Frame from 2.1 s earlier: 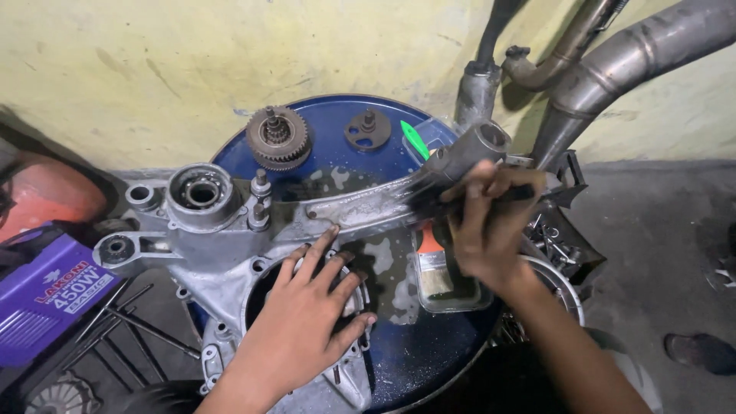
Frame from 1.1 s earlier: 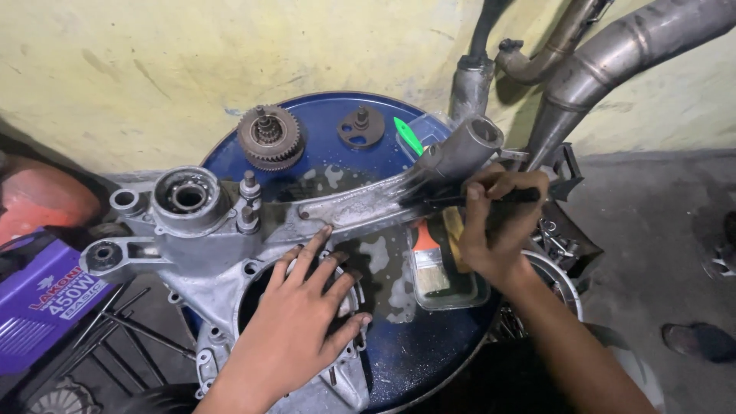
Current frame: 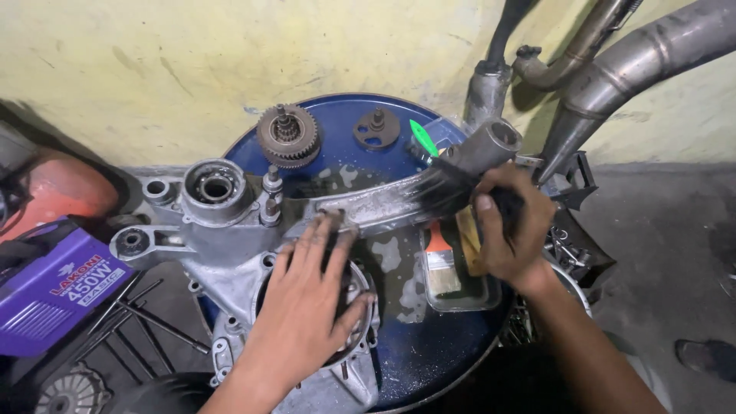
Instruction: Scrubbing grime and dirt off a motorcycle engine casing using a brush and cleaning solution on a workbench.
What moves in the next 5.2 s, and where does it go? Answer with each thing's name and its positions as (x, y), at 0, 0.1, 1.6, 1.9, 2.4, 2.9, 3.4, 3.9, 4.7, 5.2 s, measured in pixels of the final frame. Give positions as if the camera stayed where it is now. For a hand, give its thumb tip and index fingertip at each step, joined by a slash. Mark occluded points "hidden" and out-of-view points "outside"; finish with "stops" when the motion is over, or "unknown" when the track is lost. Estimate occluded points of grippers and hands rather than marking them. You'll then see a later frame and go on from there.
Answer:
black scrubbing brush: (474, 185) (467, 191) (438, 198) (445, 198) (434, 206) (428, 205) (430, 208) (430, 210) (432, 200) (426, 202)
silver motorcycle engine casing: (297, 239) (297, 240) (300, 255) (305, 251) (301, 252) (301, 252) (301, 252) (302, 252) (305, 251) (307, 248)
left hand: (376, 296)/(353, 231) (373, 292)/(346, 227) (174, 296)/(220, 260) (224, 292)/(234, 262) (214, 337)/(171, 324) (224, 322)/(165, 310) (248, 342)/(195, 313) (261, 349)/(253, 326) (321, 388)/(305, 303) (354, 365)/(331, 353)
right hand: (485, 195)/(480, 191) (479, 206)/(471, 199) (466, 213)/(446, 199) (471, 215)/(452, 197) (462, 225)/(447, 203) (458, 226)/(445, 204) (462, 229)/(443, 207) (457, 227)/(440, 209) (464, 218)/(439, 199) (456, 215)/(432, 199)

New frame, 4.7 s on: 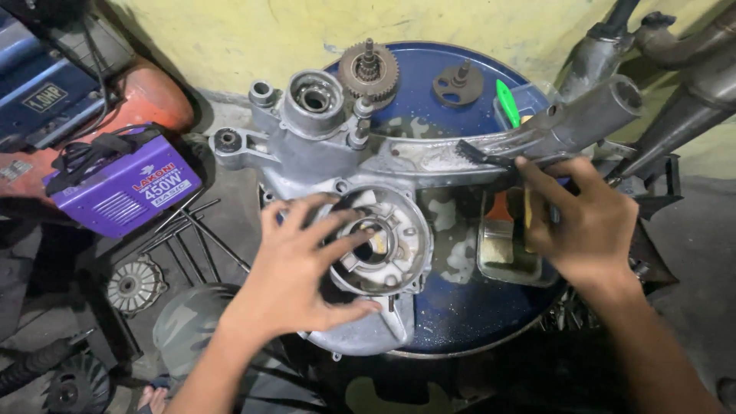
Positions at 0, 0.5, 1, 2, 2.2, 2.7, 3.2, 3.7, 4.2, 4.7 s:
black scrubbing brush: (512, 163) (506, 164) (512, 165) (547, 149) (534, 161) (467, 172) (436, 160) (478, 157) (430, 157) (448, 161)
left hand: (376, 312)/(370, 235) (402, 304)/(382, 289) (381, 303)/(356, 243) (410, 233)/(405, 198) (418, 242)/(414, 204) (413, 253)/(421, 201) (413, 242)/(414, 211) (409, 249)/(415, 209) (404, 220)/(402, 174) (404, 213)/(401, 149)
right hand: (541, 188)/(522, 163) (534, 184)/(515, 160) (538, 196)/(524, 164) (568, 186)/(565, 154) (553, 195)/(551, 162) (491, 212)/(471, 172) (454, 196)/(441, 159) (500, 178)/(483, 151) (451, 180)/(434, 156) (467, 178)/(445, 158)

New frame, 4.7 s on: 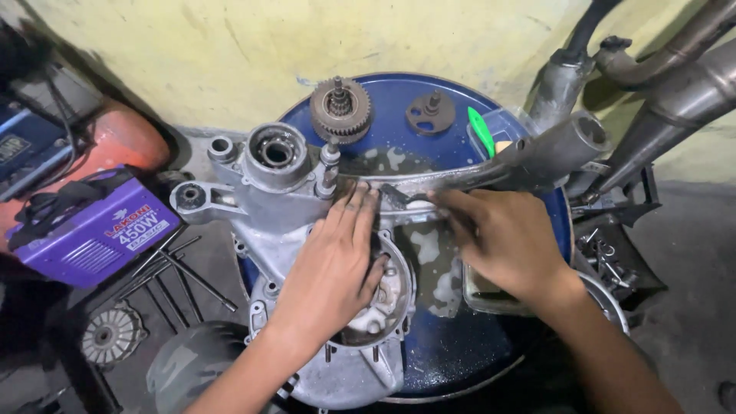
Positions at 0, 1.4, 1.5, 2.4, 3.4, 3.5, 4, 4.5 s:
black scrubbing brush: (423, 198) (405, 202) (413, 202) (390, 199) (445, 190) (428, 196) (399, 196) (571, 215)
silver motorcycle engine casing: (351, 223) (338, 233) (335, 234) (340, 231) (339, 224) (340, 222) (350, 225) (357, 225)
left hand: (382, 256)/(373, 192) (362, 238)/(357, 222) (327, 213)/(307, 189) (295, 160)/(264, 130) (282, 161)/(263, 147) (283, 160)/(263, 146) (282, 160)/(261, 146) (275, 162)/(261, 141)
right hand: (444, 214)/(420, 196) (439, 232)/(413, 204) (444, 229)/(418, 198) (417, 234)/(406, 201) (473, 215)/(457, 189) (459, 224)/(436, 194) (425, 223)/(405, 196) (586, 234)/(575, 223)

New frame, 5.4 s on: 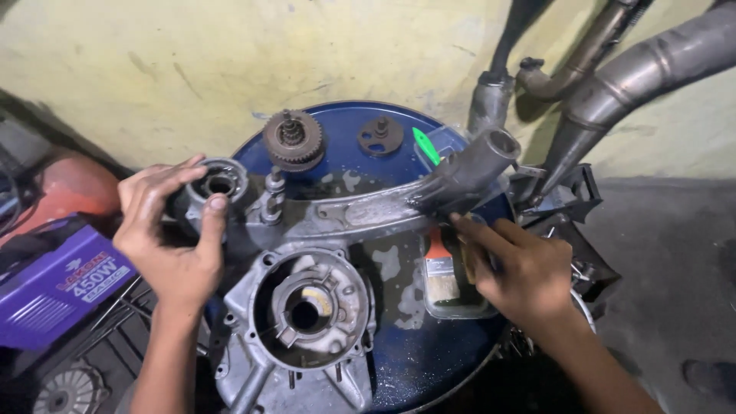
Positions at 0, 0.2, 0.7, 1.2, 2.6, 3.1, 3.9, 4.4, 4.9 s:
black scrubbing brush: (446, 215) (401, 219) (354, 215) (354, 212) (496, 222) (466, 226) (496, 207) (460, 217) (476, 241)
left hand: (216, 192)/(203, 176) (216, 192)/(202, 176) (213, 195)/(201, 177) (207, 197)/(201, 176) (216, 204)/(201, 172) (213, 203)/(199, 171) (215, 207)/(200, 174) stops
right hand: (468, 239)/(455, 219) (420, 238)/(407, 218) (369, 223)/(363, 215) (378, 221)/(363, 211) (516, 238)/(507, 225) (513, 264)/(485, 235) (528, 237)/(503, 210) (497, 242)/(480, 220) (504, 253)/(487, 241)

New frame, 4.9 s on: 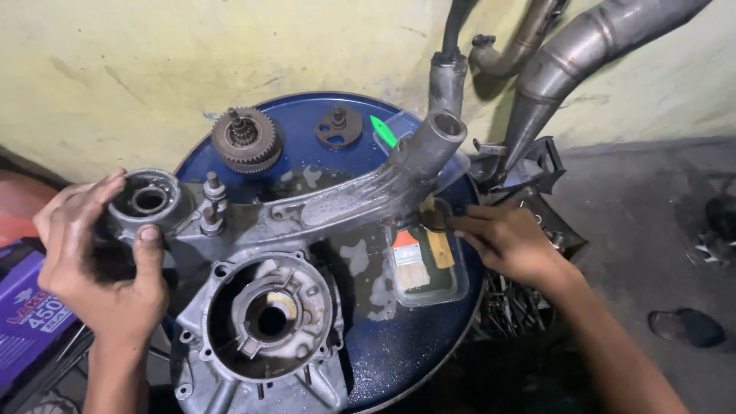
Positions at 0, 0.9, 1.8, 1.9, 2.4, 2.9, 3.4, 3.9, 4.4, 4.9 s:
black scrubbing brush: (439, 225) (430, 224) (425, 228) (454, 216) (420, 199) (510, 139) (506, 120) (426, 226) (424, 227) (412, 231)
right hand: (467, 234)/(450, 224) (451, 232)/(442, 221) (437, 235)/(428, 221) (460, 222)/(458, 221) (434, 209)/(430, 202) (524, 148)/(508, 136) (523, 132)/(514, 118) (444, 232)/(436, 227) (445, 236)/(431, 218) (436, 246)/(414, 217)

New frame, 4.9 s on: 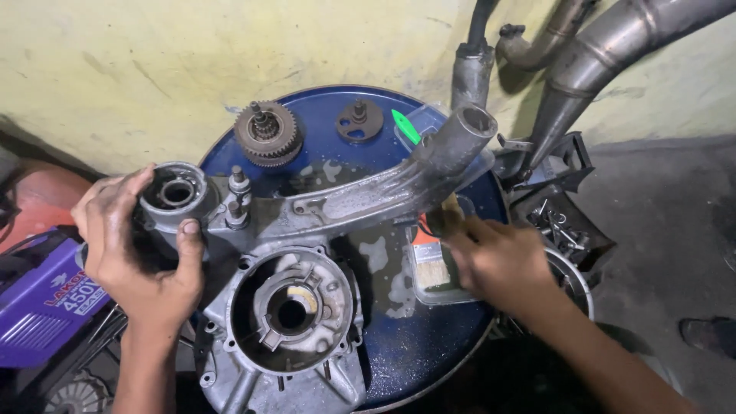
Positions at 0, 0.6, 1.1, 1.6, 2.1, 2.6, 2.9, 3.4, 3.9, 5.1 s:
black scrubbing brush: (435, 228) (438, 226) (431, 227) (426, 232) (462, 220) (474, 223) (434, 234) (464, 227) (428, 228) (413, 231)
right hand: (458, 243)/(437, 213) (457, 257)/(443, 212) (448, 243)/(441, 220) (440, 240)/(442, 231) (470, 232)/(482, 238) (472, 237)/(492, 238) (459, 252)/(436, 222) (477, 239)/(463, 222) (465, 246)/(433, 229) (460, 264)/(416, 229)

